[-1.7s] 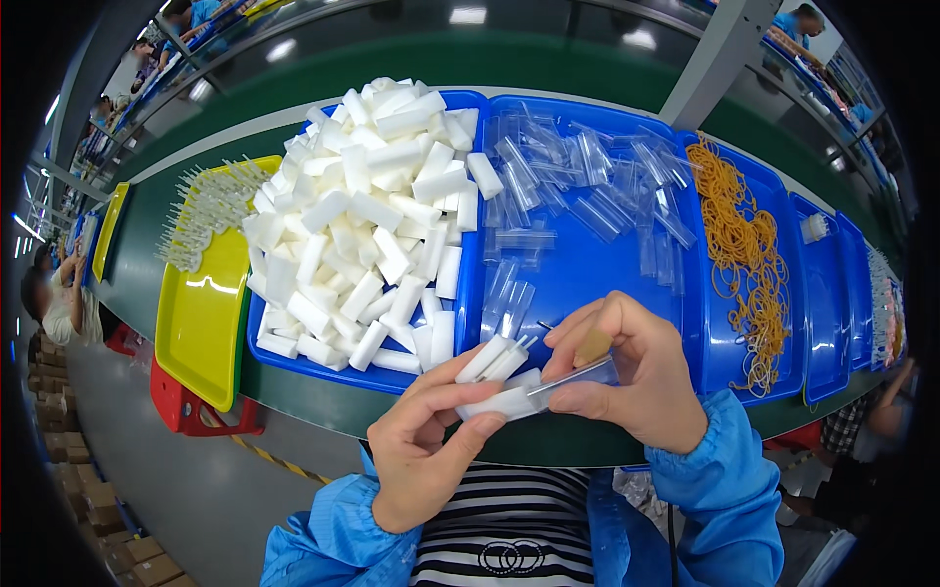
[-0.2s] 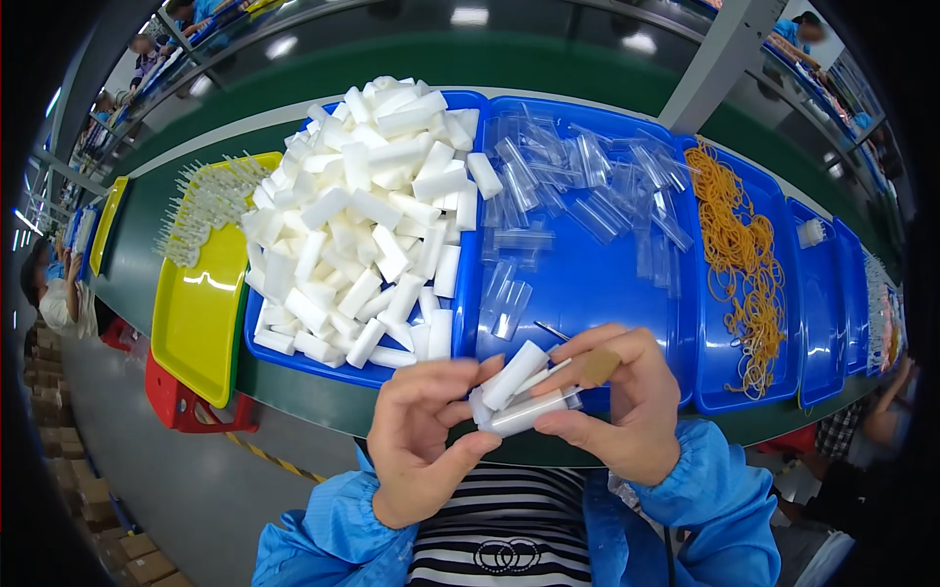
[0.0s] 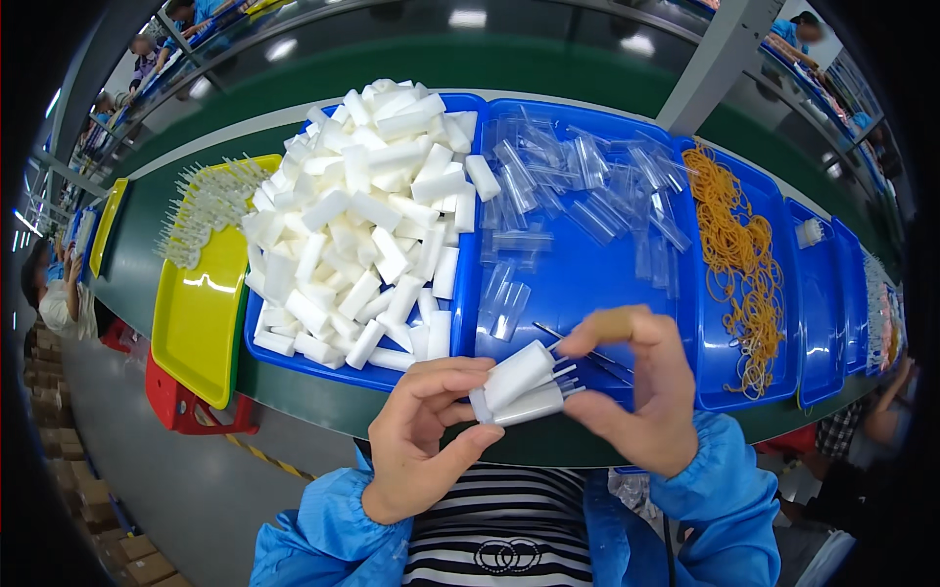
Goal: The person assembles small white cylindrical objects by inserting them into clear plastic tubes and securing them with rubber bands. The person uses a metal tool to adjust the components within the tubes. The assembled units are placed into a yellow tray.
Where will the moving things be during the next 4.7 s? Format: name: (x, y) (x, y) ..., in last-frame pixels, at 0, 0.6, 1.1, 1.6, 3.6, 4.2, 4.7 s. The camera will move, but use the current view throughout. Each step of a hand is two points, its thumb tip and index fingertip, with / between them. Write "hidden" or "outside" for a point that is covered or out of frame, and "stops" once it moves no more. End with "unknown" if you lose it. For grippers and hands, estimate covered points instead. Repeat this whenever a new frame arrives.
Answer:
white foam and plastic pronged assembly: (520, 387) (525, 387) (530, 383) (509, 395) (506, 382) (528, 405) (518, 390)
clear plastic tube: (511, 311) (511, 311) (511, 311) (511, 311) (531, 394) (538, 422) hidden
left hand: (498, 432)/(475, 373) (506, 432)/(490, 387) (515, 431)/(498, 390) (507, 428)/(492, 392) (498, 413)/(503, 379) (504, 448)/(495, 401) (497, 431)/(507, 383)
right hand: (557, 409)/(583, 341) (558, 413)/(556, 378) (541, 409)/(540, 376) (521, 426)/(528, 381) (562, 396)/(573, 354) (558, 445)/(578, 391) (532, 255)/(516, 224)

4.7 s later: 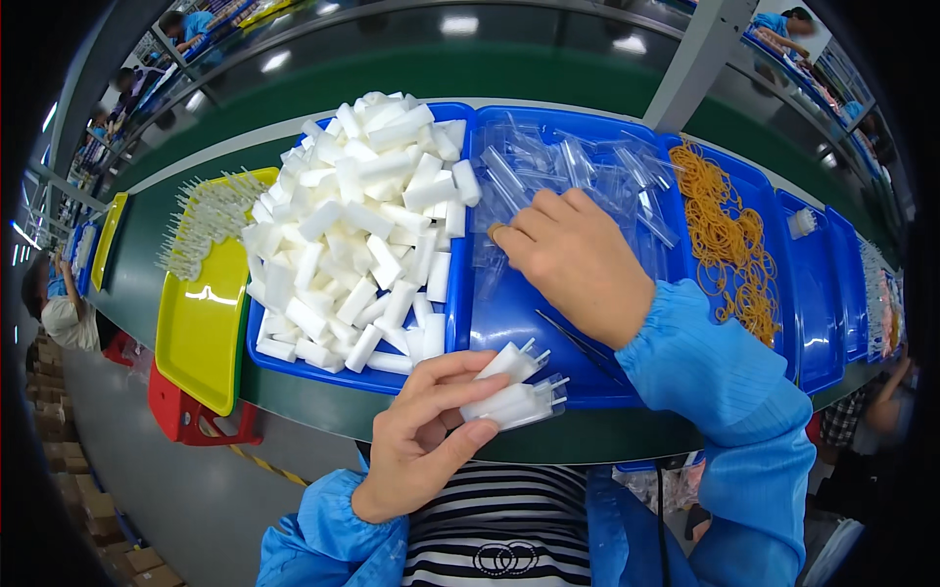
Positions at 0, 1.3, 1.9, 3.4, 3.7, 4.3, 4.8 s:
white foam and plastic pronged assembly: (511, 389) (506, 387) (519, 370) (501, 378) (496, 378) (505, 384) (509, 376)
clear plastic tube: hidden (542, 395) (557, 367) hidden hidden hidden hidden
clear plastic tube: hidden hidden hidden hidden (567, 309) (560, 369) (561, 375)
left hand: (493, 429)/(500, 382) (508, 413)/(505, 383) (498, 409)/(496, 368) (484, 411)/(479, 353) (497, 415)/(491, 375) (504, 414)/(501, 378) (504, 403)/(507, 369)
right hand: (522, 258)/(505, 229) (566, 398)/(565, 363) (581, 368)/(594, 328) (557, 268)/(542, 250) (551, 324)/(569, 264) (536, 385)/(574, 343) (529, 382)/(572, 349)

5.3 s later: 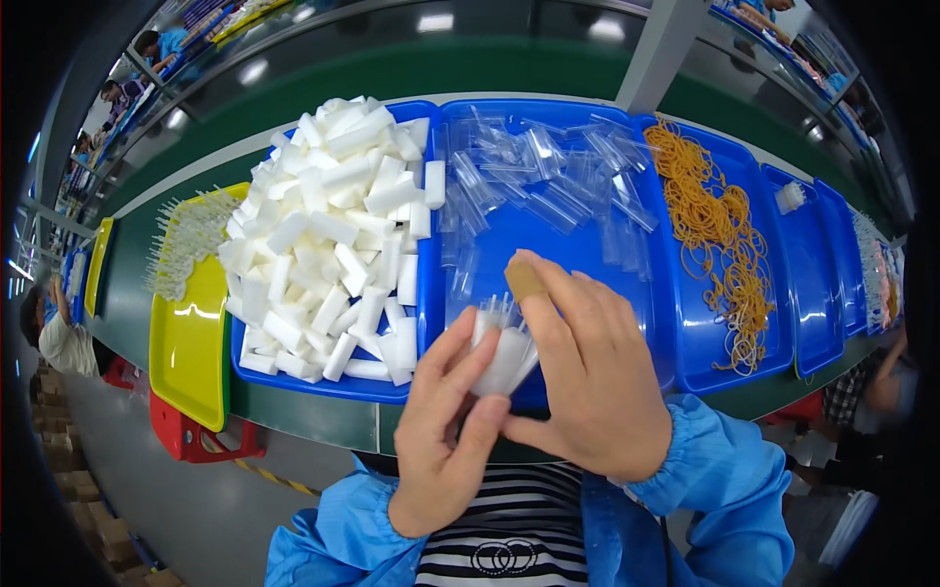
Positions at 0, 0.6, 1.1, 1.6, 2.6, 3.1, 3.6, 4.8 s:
white foam and plastic pronged assembly: (501, 354) (528, 386) (526, 422) (519, 347) (487, 337) (526, 388) (553, 391) (571, 379)
orange rubber band: hidden hidden hidden hidden (557, 357) (581, 324) hidden (567, 384)
left hand: (497, 399)/(490, 336) (496, 399)/(504, 349) (567, 449)/(578, 392) (579, 380)/(564, 338) (555, 376)/(528, 351) (584, 396)/(566, 302) (559, 396)/(577, 384) (559, 382)/(559, 313)
right hand: (503, 402)/(520, 282) (530, 435)/(519, 334) (547, 446)/(526, 373) (696, 276)/(699, 270) (645, 416)/(627, 354) (601, 383)/(597, 212) (597, 505)/(566, 476) (589, 411)/(610, 286)

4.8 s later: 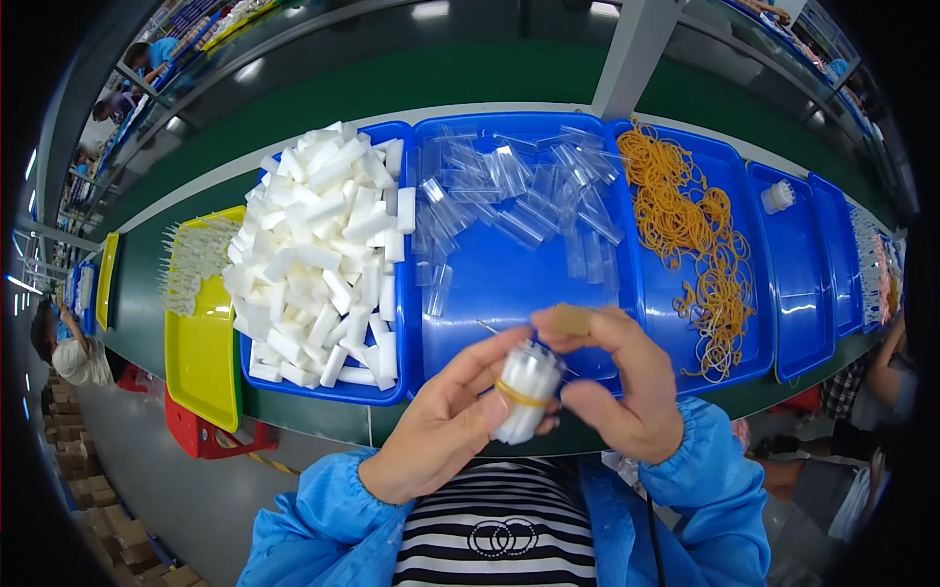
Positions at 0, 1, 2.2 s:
white foam and plastic pronged assembly: (524, 392) (535, 387) (549, 411)
orange rubber band: (521, 396) (535, 376) (547, 415)
left hand: (507, 398)/(521, 329) (524, 454)/(495, 338) (528, 446)/(533, 381)
right hand: (539, 422)/(556, 314) (544, 444)/(550, 326) (565, 442)/(558, 338)

